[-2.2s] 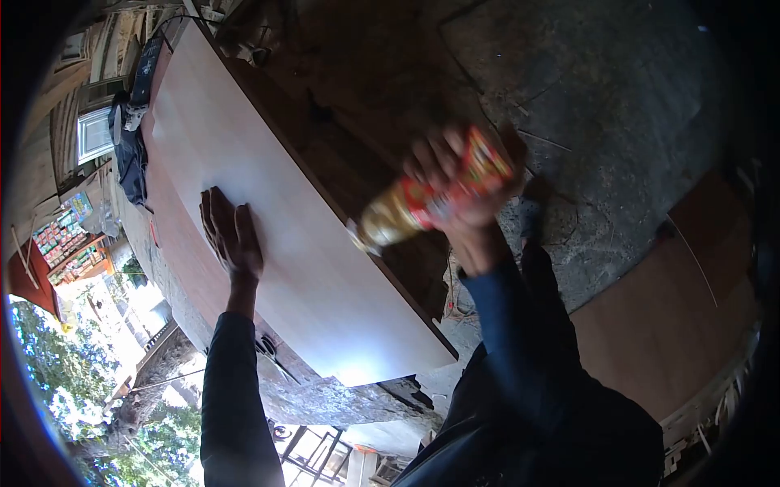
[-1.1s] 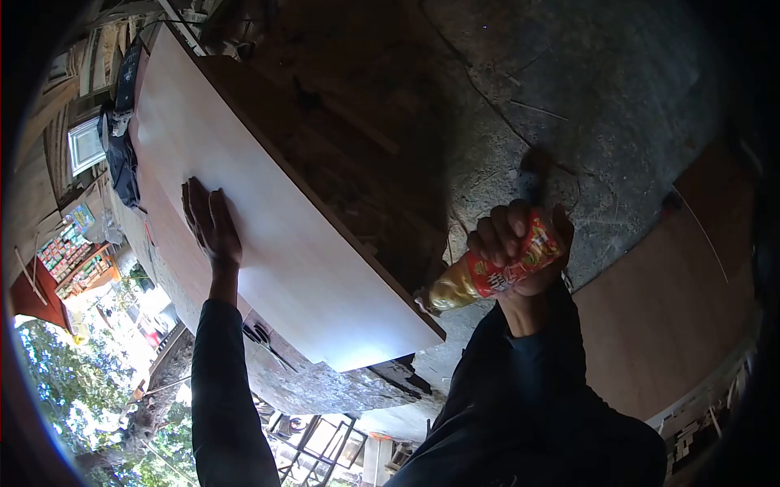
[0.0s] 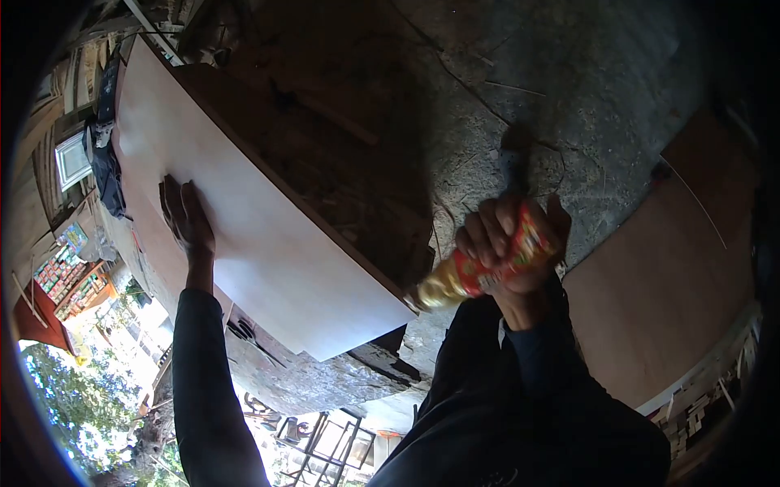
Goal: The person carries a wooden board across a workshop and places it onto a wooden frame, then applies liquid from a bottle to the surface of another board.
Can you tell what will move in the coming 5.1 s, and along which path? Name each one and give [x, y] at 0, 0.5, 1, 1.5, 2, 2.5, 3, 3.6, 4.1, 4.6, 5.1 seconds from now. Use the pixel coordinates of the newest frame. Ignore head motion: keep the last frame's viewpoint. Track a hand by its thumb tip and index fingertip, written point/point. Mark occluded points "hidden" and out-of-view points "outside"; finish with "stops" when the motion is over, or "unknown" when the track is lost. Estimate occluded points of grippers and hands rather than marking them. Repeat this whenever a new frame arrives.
plastic bottle with red label: [483, 262] [479, 264] [334, 115] [489, 276] [297, 56] [408, 194] [334, 125] [190, 9] outside outside [225, 32]
pale wooden board with notched corners: [232, 220] [234, 225] [237, 229] [235, 226] [221, 202] [222, 208] [217, 197] [170, 152] [166, 147] [162, 143] [183, 164]
right hand: [555, 191]/[512, 229] [560, 202]/[520, 239] [426, 61]/[356, 64] [561, 202]/[520, 237] outside/[309, 10] [492, 115]/[442, 151] [410, 38]/[355, 68] outside outside outside outside

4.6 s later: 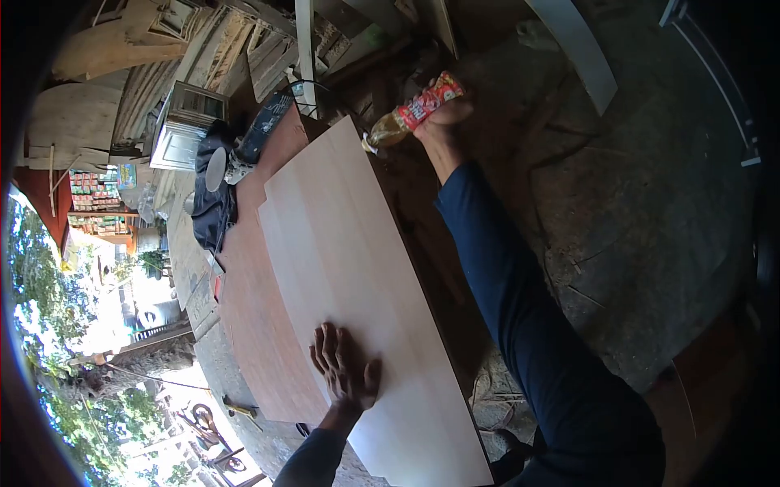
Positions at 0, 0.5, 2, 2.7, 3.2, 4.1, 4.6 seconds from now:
plastic bottle with red label: [413, 112] [491, 278] [557, 466] [569, 283] [582, 160] [537, 194] [550, 222]
pale wooden board with notched corners: [361, 307] [381, 344] [386, 407] [358, 319] [374, 316] stops
left hand: [378, 360]/[340, 327] [377, 363]/[345, 337] [392, 405]/[352, 395] [341, 330]/[307, 332] [346, 324]/[309, 323] stops
right hand: [468, 83]/[438, 82] [543, 239]/[520, 248] [606, 442]/[585, 451] [616, 212]/[589, 227] [630, 123]/[598, 128] [574, 155]/[555, 157] [592, 176]/[572, 185]

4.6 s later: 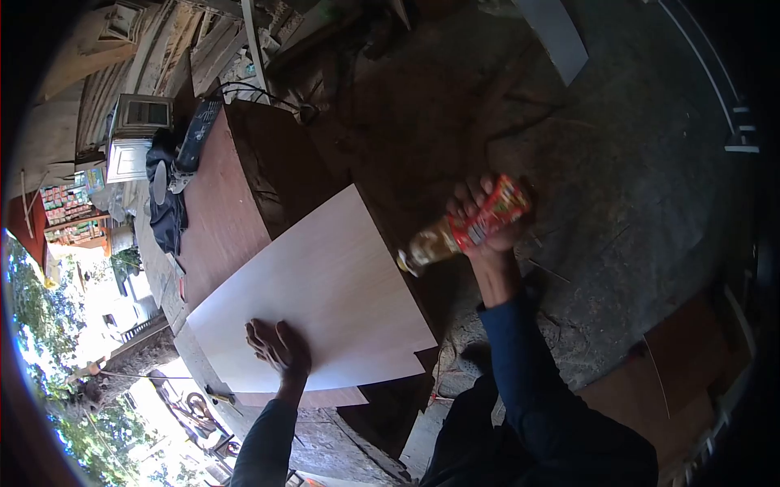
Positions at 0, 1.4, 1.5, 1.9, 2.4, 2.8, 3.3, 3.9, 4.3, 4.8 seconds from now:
plastic bottle with red label: [463, 228] [447, 193] [417, 147] [497, 291] [497, 282] [501, 295] [505, 299] [410, 141] [421, 155] [510, 329]
right hand: [521, 173]/[490, 187] [492, 157]/[467, 156] [468, 120]/[444, 121] [555, 243]/[521, 256] [557, 245]/[527, 265] [562, 257]/[529, 272] [559, 269]/[527, 276] [468, 107]/[441, 102] [464, 119]/[442, 118] [564, 286]/[535, 304]

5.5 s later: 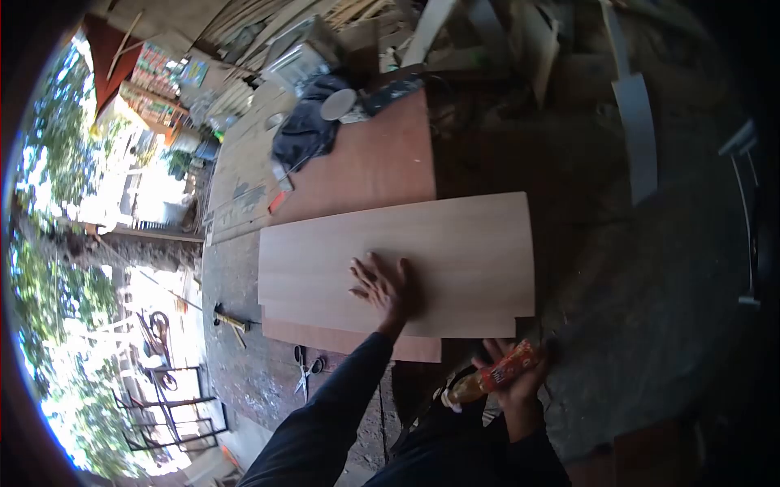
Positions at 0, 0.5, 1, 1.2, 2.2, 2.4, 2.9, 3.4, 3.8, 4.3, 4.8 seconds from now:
plastic bottle with red label: [492, 375] [571, 288] [519, 194] [486, 185] [532, 244] [522, 153] [496, 131] [499, 152] [504, 172] [510, 189] [504, 175]
pale wooden board with notched corners: [396, 267] [388, 267] [381, 254] [387, 259] [414, 250] [418, 240] [420, 230] [422, 221] stops
left hand: [403, 262]/[369, 255] [438, 280]/[422, 247] [410, 287]/[386, 259] [414, 291]/[381, 270] [421, 234]/[401, 207] [421, 229]/[402, 201] unknown
right hand: [550, 345]/[518, 344] [613, 265]/[597, 261] [543, 148]/[526, 159] [507, 137]/[488, 153] [551, 217]/[535, 215] [564, 142]/[542, 136] [530, 119]/[517, 120] [531, 137]/[516, 135] [536, 165]/[523, 159] [535, 188]/[528, 175] [539, 164]/[524, 162]

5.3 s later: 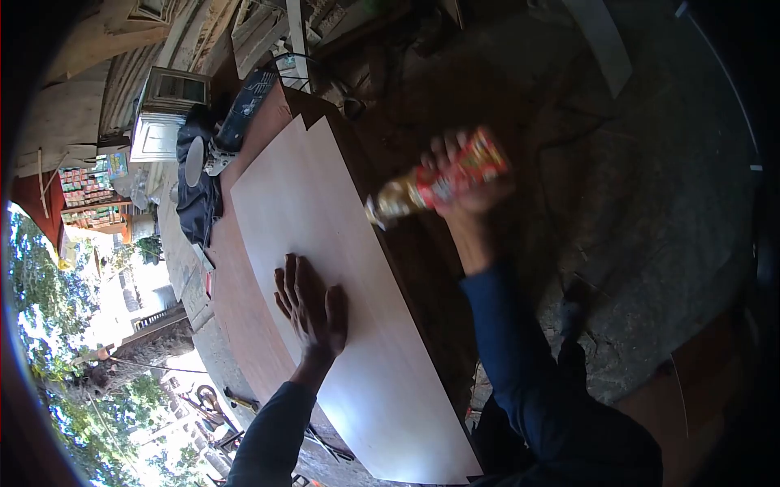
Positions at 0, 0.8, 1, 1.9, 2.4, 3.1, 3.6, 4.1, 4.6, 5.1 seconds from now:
plastic bottle with red label: [436, 180] [456, 216] [389, 94] [479, 260] [479, 267] [515, 373] [543, 378] [556, 385] [508, 360] [521, 396]
pale wooden board with notched corners: [333, 291] [338, 295] [339, 296] [347, 307] [347, 310] [351, 316] [352, 338] [365, 354] stops
right hand: [501, 157]/[469, 157] [514, 185]/[480, 177] [441, 61]/[422, 56] [557, 234]/[507, 250] [554, 244]/[506, 241] [577, 335]/[544, 342] [613, 365]/[574, 371] [620, 352]/[577, 365] [582, 306]/[543, 340] [587, 347]/[552, 379]

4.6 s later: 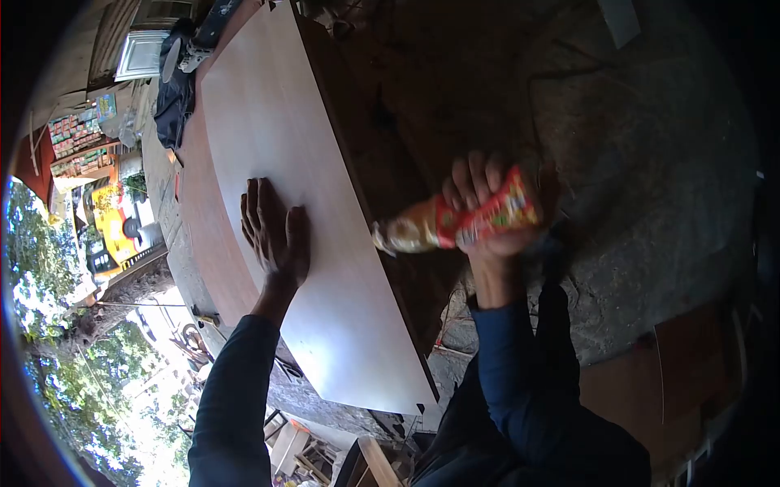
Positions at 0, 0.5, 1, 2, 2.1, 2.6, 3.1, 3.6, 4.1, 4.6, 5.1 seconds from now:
plastic bottle with red label: [457, 219] [477, 278] [483, 311] [478, 296] [480, 313] [497, 382] [498, 399] [498, 389] [485, 317] [494, 361] [509, 404]
pale wooden board with notched corners: [300, 217] [303, 220] [305, 219] [315, 242] [316, 243] [316, 257] [316, 263] stops
right hand: [555, 165]/[501, 187] [566, 223]/[518, 254] [568, 251]/[522, 284] [567, 266]/[522, 289] [569, 283]/[525, 309] [565, 341]/[531, 364] [562, 366]/[530, 383] [560, 369]/[528, 385] [544, 317]/[523, 289] [535, 350]/[529, 337] [530, 397]/[534, 383]

